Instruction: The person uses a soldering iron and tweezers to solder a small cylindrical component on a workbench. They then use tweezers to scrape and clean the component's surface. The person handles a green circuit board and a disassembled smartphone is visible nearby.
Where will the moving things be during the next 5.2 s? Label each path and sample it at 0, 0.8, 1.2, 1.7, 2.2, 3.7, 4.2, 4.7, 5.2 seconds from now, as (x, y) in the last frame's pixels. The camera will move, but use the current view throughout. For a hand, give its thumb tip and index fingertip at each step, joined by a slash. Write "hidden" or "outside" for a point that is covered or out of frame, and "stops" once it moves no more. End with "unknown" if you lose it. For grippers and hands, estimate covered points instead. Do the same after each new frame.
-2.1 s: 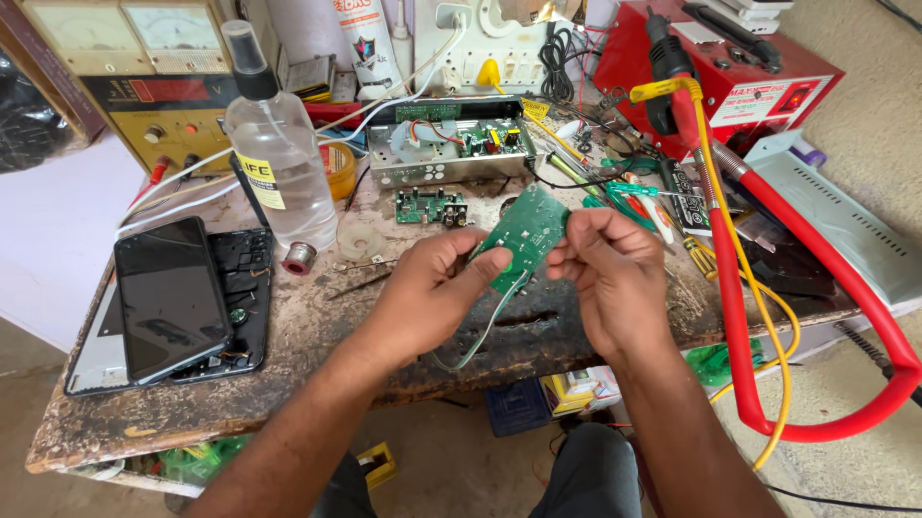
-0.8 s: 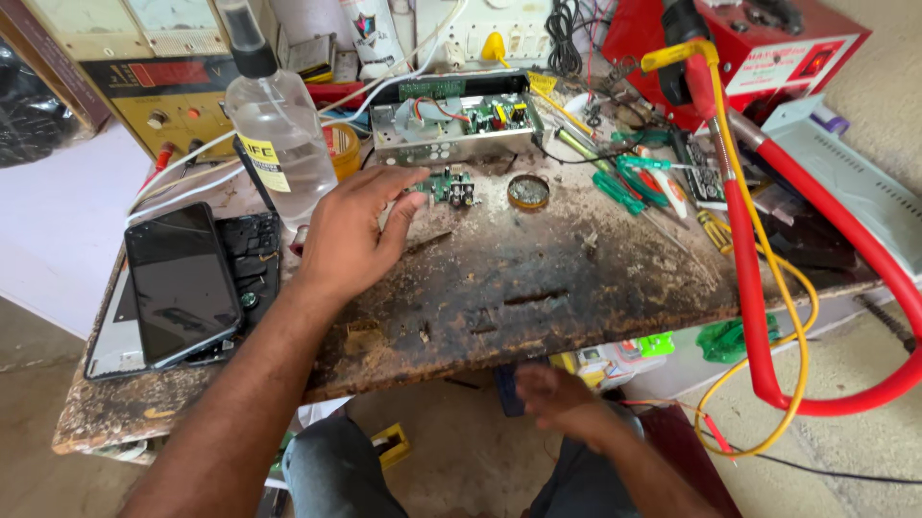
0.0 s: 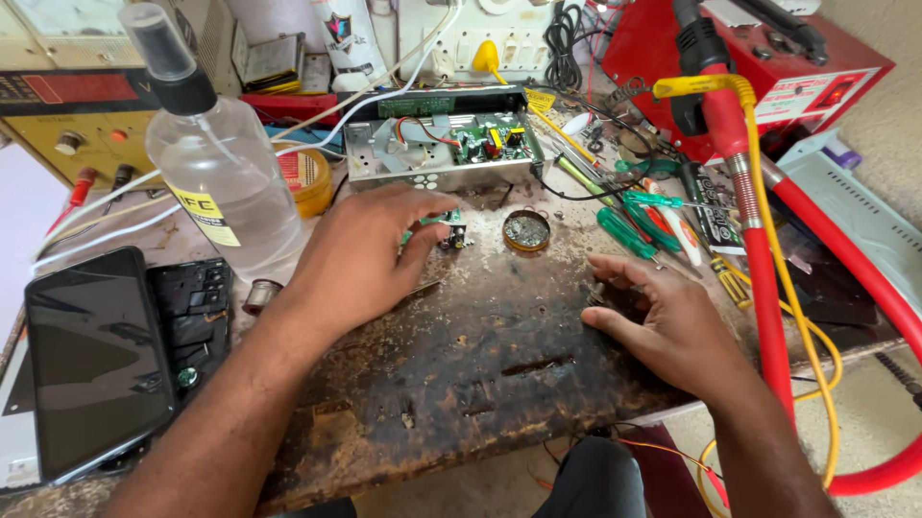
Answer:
small cylindrical metal connector: hidden (506, 297) (510, 259) (526, 270) (526, 265) (477, 299) (477, 299) (477, 299) (483, 303)
black tweezers: (421, 291) (421, 291) (421, 291) (421, 291) (421, 291) (419, 282) (414, 203) (401, 263) (396, 268)
left hand: (440, 232)/(449, 208) (488, 288)/(507, 266) (507, 282)/(507, 243) (517, 276)/(529, 207) (517, 266)/(520, 221) (436, 257)/(424, 226) (421, 200)/(403, 196) (440, 271)/(423, 248) (434, 283)/(427, 261)
right hand: (587, 310)/(595, 256) (597, 206)/(588, 219) (576, 232)/(569, 232) (542, 294)/(536, 256) (541, 284)/(540, 257) (620, 206)/(619, 196) (536, 276)/(532, 254) (524, 310)/(488, 256) (499, 324)/(492, 277)

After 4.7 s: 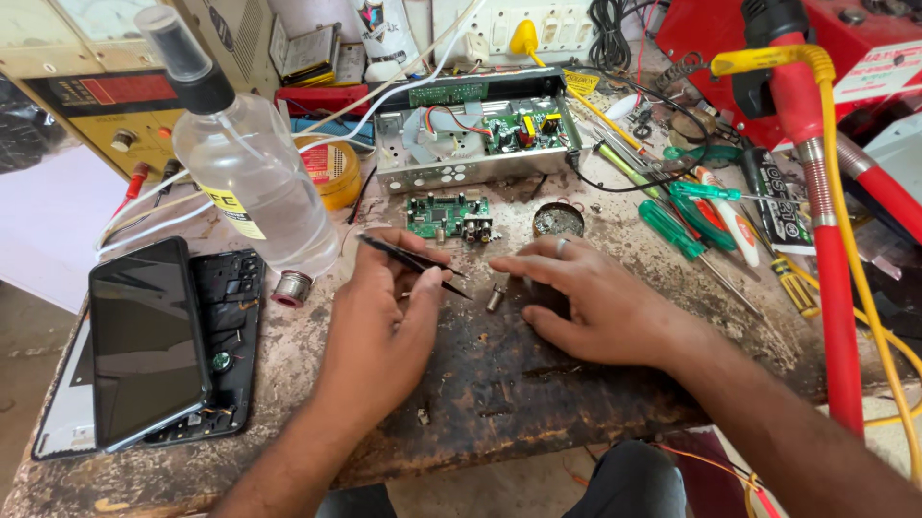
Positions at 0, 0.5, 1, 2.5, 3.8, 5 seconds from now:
black tweezers: (412, 260) (400, 271) (432, 282) (412, 224) (417, 219) (422, 216)
yellow soldering iron: (726, 63) (726, 63) (726, 63) (690, 191) (700, 314) (708, 312)
left hand: (435, 274)/(418, 250) (433, 285)/(426, 262) (453, 299)/(455, 283) (445, 245)/(443, 235) (454, 237)/(448, 232) (460, 235)/(451, 233)
right hand: (529, 315)/(491, 257) (499, 330)/(495, 280) (648, 229)/(654, 192) (701, 145)/(688, 159) (716, 314)/(717, 307) (707, 334)/(713, 303)

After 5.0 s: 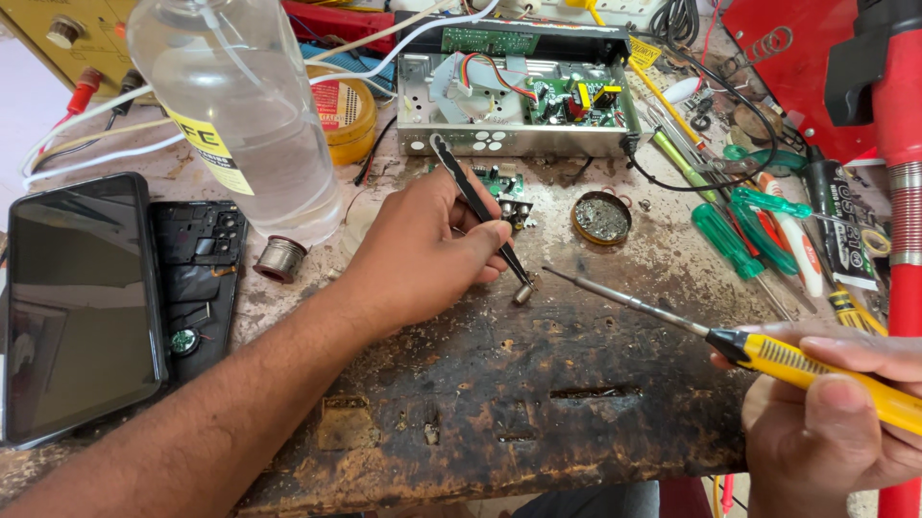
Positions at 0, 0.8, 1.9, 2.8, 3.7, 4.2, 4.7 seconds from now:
black tweezers: (478, 209) (497, 213) (509, 256) (498, 256) (502, 251) (504, 268) (499, 267)
yellow soldering iron: (768, 354) (764, 363) (671, 508) (790, 365) (699, 455) (610, 465) (554, 466)
left hand: (503, 231)/(490, 226) (518, 241)/(503, 224) (515, 289)/(519, 265) (514, 281)/(521, 263) (511, 284)/(505, 262) (510, 300)/(500, 267) (508, 300)/(495, 264)
right hand: (812, 407)/(815, 364) (799, 421)/(819, 361) outside/(707, 514) (838, 375)/(806, 385) (707, 477)/(744, 459) (596, 479)/(638, 462) (541, 481)/(559, 477)

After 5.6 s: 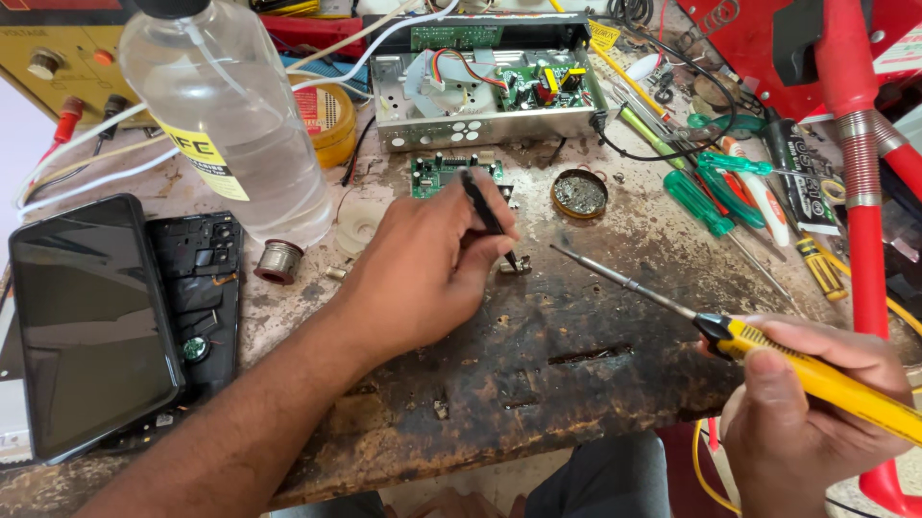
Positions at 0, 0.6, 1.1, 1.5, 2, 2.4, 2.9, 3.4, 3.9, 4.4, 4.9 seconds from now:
small cylindrical metal connector: (516, 265) (523, 262) (524, 262) (526, 264) (530, 264) (529, 265) (528, 266) (529, 265) (529, 264) (534, 257) (555, 246)
black tweezers: (488, 219) (496, 197) (503, 204) (494, 213) (486, 197) (488, 199) (488, 201) (488, 203) (498, 219) (505, 244) (509, 328)
yellow soldering iron: (746, 341) (710, 347) (730, 353) (753, 300) (747, 279) (743, 278) (747, 282) (755, 282) (758, 296) (788, 303) (761, 291)
left hand: (502, 243)/(498, 225) (508, 225)/(503, 206) (515, 234)/(513, 216) (502, 238)/(514, 224) (499, 224)/(509, 220) (501, 222)/(509, 218) (499, 225)/(507, 221) (502, 229)/(507, 219) (516, 245)/(515, 226) (526, 265)/(516, 244) (541, 292)/(542, 273)
right hand: (760, 352)/(782, 347) (715, 362)/(752, 358) (770, 360)/(789, 353) (788, 297)/(780, 304) (774, 276)/(772, 279) (764, 274)/(765, 273) (771, 275)/(769, 277) (789, 279)/(785, 282) (797, 287)/(786, 303) (803, 321)/(810, 305) (794, 289)/(787, 278)

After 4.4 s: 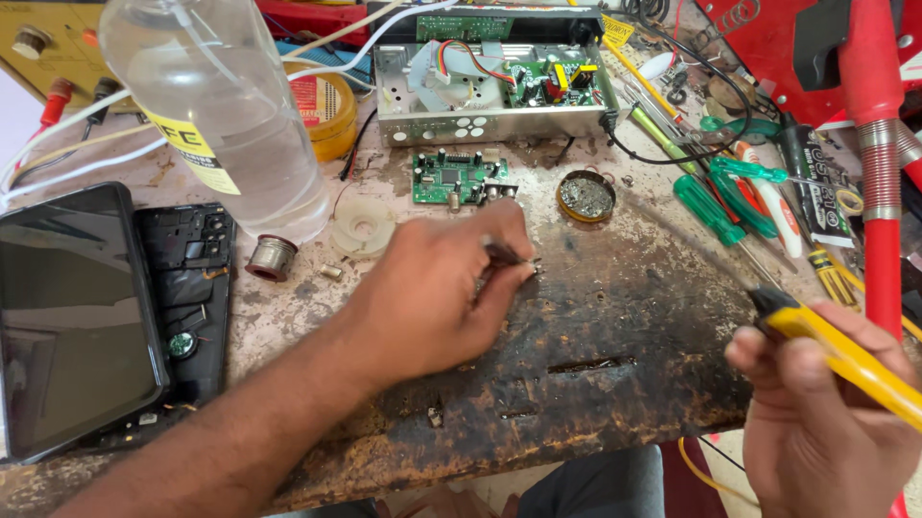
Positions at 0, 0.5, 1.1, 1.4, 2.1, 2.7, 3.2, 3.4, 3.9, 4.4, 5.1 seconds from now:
small cylindrical metal connector: (532, 266) (554, 255) stops
black tweezers: (501, 252) (502, 340) (499, 350) (499, 350) (496, 346) (492, 341) (495, 356) stops
yellow soldering iron: (797, 322) (770, 308) (757, 302) (754, 296) (754, 292) (754, 513) (748, 383) (750, 354) (749, 341) (749, 346) (755, 329)
left hand: (523, 274)/(513, 252) (538, 303)/(540, 283) (536, 308)/(539, 294) (536, 308)/(539, 293) (534, 309)/(534, 293) (531, 308)/(531, 291) (531, 320)/(546, 292) (532, 312)/(541, 294) stops
right hand: (812, 342)/(820, 325) (804, 308)/(797, 297) (790, 292)/(774, 293) (788, 283)/(764, 284) (790, 287)/(764, 290) (726, 491)/(727, 441) (778, 404)/(785, 395) (785, 366)/(774, 366) (786, 342)/(769, 342) (785, 347)/(768, 344) (794, 318)/(761, 326)

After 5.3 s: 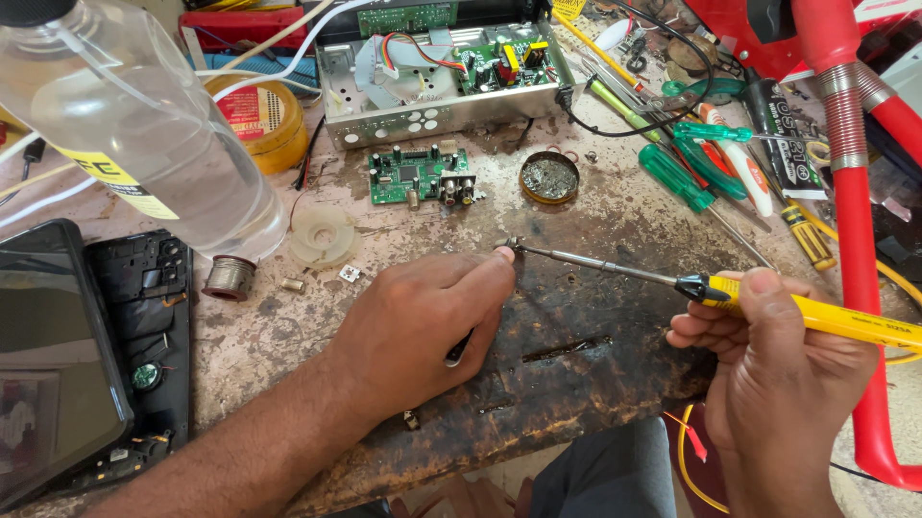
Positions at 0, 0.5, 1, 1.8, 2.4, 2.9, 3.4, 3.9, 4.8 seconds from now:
small cylindrical metal connector: (511, 246) (516, 245) (506, 242) (497, 255) (489, 262) (494, 267) (498, 265) (500, 267) (490, 260)
black tweezers: (458, 348) (456, 349) (454, 279) (450, 251) (453, 274) (456, 281) (458, 280) (461, 291) (436, 255)
yellow soldering iron: (726, 292) (719, 293) (782, 375) (615, 426) (596, 429) (588, 431) (592, 427) (595, 424) (682, 439)
left hand: (497, 303)/(500, 281) (496, 305)/(498, 284) (496, 273)/(489, 254) (484, 264)/(465, 246) (487, 276)/(465, 257) (490, 283)/(470, 267) (491, 282)/(473, 264) (494, 285)/(476, 273) (468, 269)/(455, 248)
right hand: (759, 281)/(731, 291) (754, 280)/(724, 290) (825, 384)/(826, 361) (618, 435)/(628, 441) (596, 442)/(596, 439) (604, 459)/(581, 445) (609, 463)/(591, 444) (596, 447)/(594, 437) (661, 454)/(688, 450)

